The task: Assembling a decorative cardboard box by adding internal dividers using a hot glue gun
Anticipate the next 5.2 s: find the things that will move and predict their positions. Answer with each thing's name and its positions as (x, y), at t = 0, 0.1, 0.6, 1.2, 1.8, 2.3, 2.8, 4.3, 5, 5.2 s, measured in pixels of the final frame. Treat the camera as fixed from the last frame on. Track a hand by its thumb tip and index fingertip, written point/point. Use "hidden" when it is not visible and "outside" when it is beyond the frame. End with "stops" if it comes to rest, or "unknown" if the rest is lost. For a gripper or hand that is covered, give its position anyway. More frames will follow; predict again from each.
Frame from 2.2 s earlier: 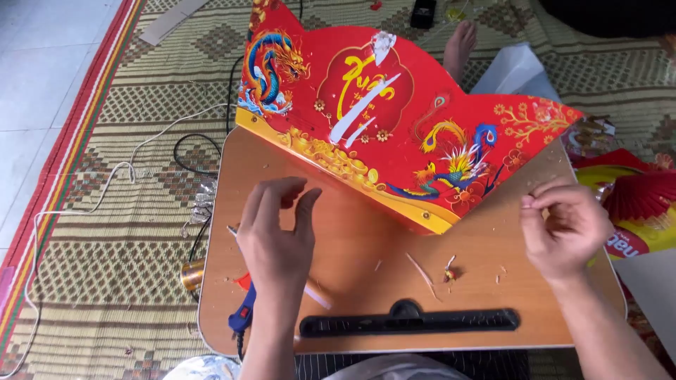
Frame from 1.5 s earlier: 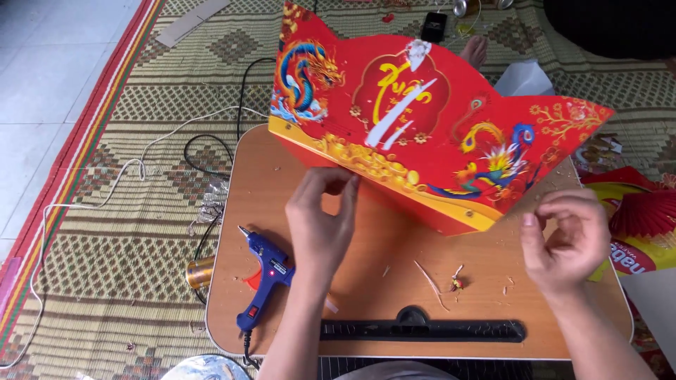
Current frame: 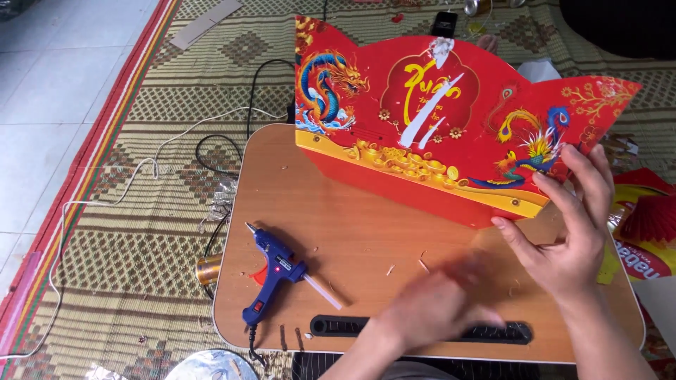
red decorative cardboard box: (438, 132) (439, 131) (440, 131) (443, 125) (500, 151) (494, 153) (493, 147) (504, 132) (515, 138) (518, 136)
left hand: (501, 327)/(475, 302) (517, 349)/(517, 299) (312, 176)/(270, 151) (312, 179)/(287, 141) (555, 301)/(526, 234) (510, 208)/(515, 169) (506, 191)/(504, 176) (497, 148)/(506, 136) (499, 112)/(520, 94) (496, 117)/(515, 95)
right hand: (499, 215)/(533, 178) (498, 216)/(533, 179) (532, 219)/(579, 175) (540, 211)/(577, 157) (514, 214)/(539, 165) (544, 210)/(618, 130) (602, 206)/(614, 163) (606, 157)/(599, 154) (604, 171)/(613, 159) (602, 170)/(609, 153)

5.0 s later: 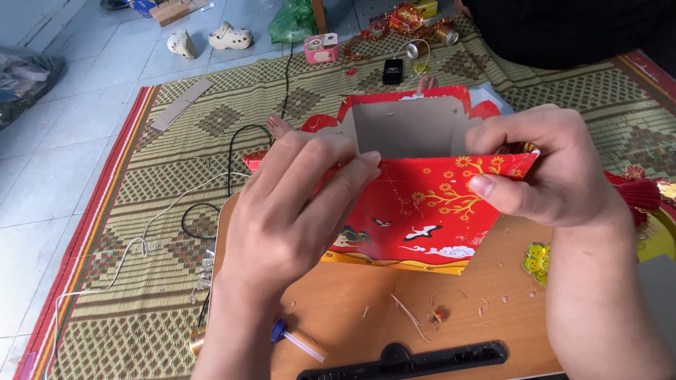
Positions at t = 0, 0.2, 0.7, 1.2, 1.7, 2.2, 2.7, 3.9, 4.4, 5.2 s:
red decorative cardboard box: (396, 179) (397, 178) (395, 185) (390, 184) (387, 186) (384, 184) (382, 183) (379, 176) (377, 175) (384, 178)
left hand: (364, 168)/(370, 154) (361, 173)/(366, 156) (357, 174)/(359, 166) (343, 191)/(351, 181) (340, 173)/(347, 168) (348, 174)/(348, 171) (349, 169)/(352, 170) (384, 214)/(372, 208) (388, 199)/(383, 193) (347, 234)/(356, 235)
right hand: (482, 190)/(488, 179) (481, 189)/(483, 174) (469, 195)/(481, 194) (470, 194)/(484, 194) (475, 186)/(478, 184) (466, 192)/(470, 188) (463, 186)/(462, 183) (466, 174)/(458, 158) (465, 176)/(456, 157) (484, 168)/(468, 144)

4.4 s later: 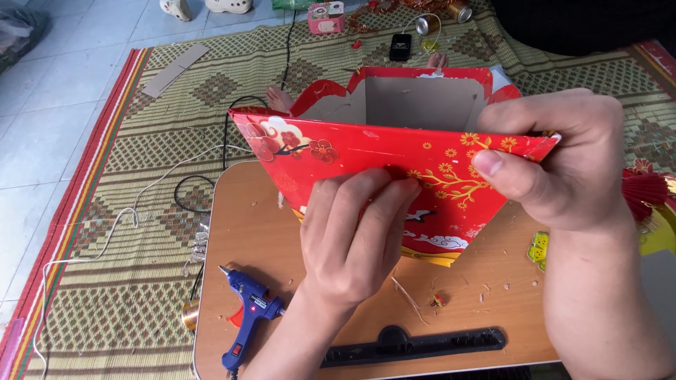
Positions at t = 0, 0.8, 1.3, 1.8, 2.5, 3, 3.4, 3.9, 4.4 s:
left hand: (405, 185)/(401, 178) (361, 221)/(370, 222) (396, 245)/(395, 237) (398, 178)/(386, 168) (386, 188)/(376, 186) (402, 188)/(395, 179) (386, 186)/(376, 178) (391, 168)/(385, 162) (382, 194)/(383, 184)
right hand: (489, 163)/(480, 141) (510, 155)/(494, 128) (501, 157)/(487, 138) (506, 147)/(490, 131) (508, 167)/(498, 153) (507, 177)/(502, 156) (504, 183)/(504, 163) (505, 191)/(505, 170) (505, 174)/(512, 158)

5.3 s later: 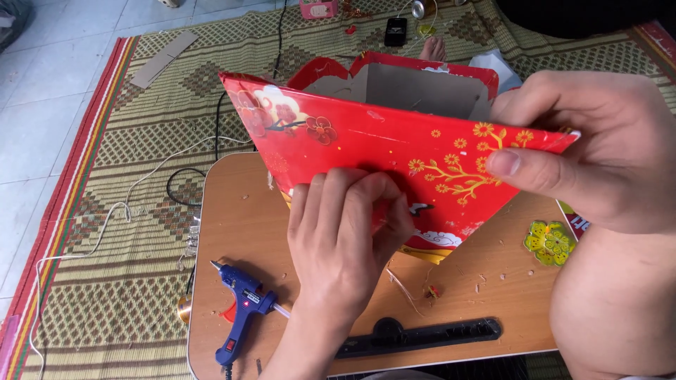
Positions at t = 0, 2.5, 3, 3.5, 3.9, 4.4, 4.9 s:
red decorative cardboard box: (389, 153) hidden hidden (472, 115) (408, 136) (376, 186) (384, 185)
small red and gold ornament: (431, 291) (431, 291) (435, 292) (485, 342) (489, 339) (494, 336) (494, 336)
left hand: (395, 195)/(388, 180) (375, 276)/(379, 258) (434, 297)/(435, 289) (482, 345)/(484, 335) (479, 351)/(488, 339) (446, 359)/(451, 359) (298, 253)/(252, 196)

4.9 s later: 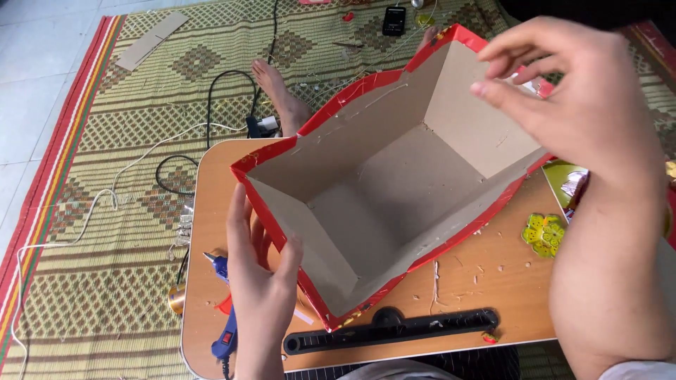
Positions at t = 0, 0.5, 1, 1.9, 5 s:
red decorative cardboard box: (391, 179) (394, 182) (410, 188) (406, 187) (398, 178)
left hand: (296, 248)/(248, 187) (267, 229)/(252, 159) (259, 214)/(266, 152) (261, 212)/(264, 150) (255, 223)/(231, 204)
right hand: (478, 93)/(482, 54) (444, 120)/(414, 62) (448, 109)/(401, 66) (441, 88)/(427, 90) unknown

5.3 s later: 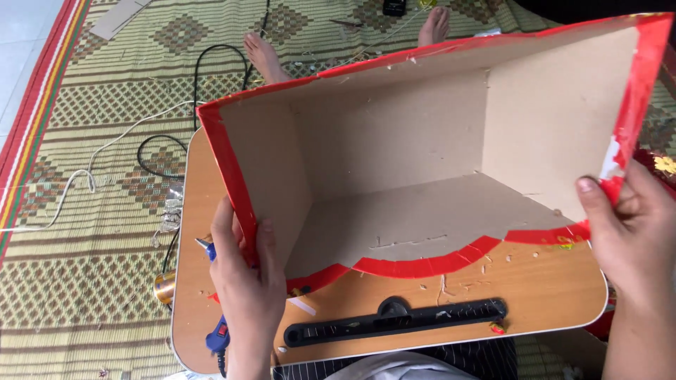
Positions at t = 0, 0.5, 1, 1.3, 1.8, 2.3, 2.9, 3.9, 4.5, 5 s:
left hand: (266, 227)/(240, 194) (263, 234)/(246, 208) (266, 233)/(262, 218) (269, 233)/(268, 235) (262, 255)/(232, 198) (267, 265)/(238, 219) (270, 270)/(239, 228) (267, 273)/(240, 236) stops
right hand: (586, 187)/(600, 160) (408, 160)/(429, 98) (406, 226)/(392, 198) (617, 171)/(670, 131) (584, 193)/(598, 144) (492, 265)/(492, 238) (462, 277)/(433, 234) (441, 249)/(428, 238) (453, 235)/(452, 221) (449, 263)/(443, 240)

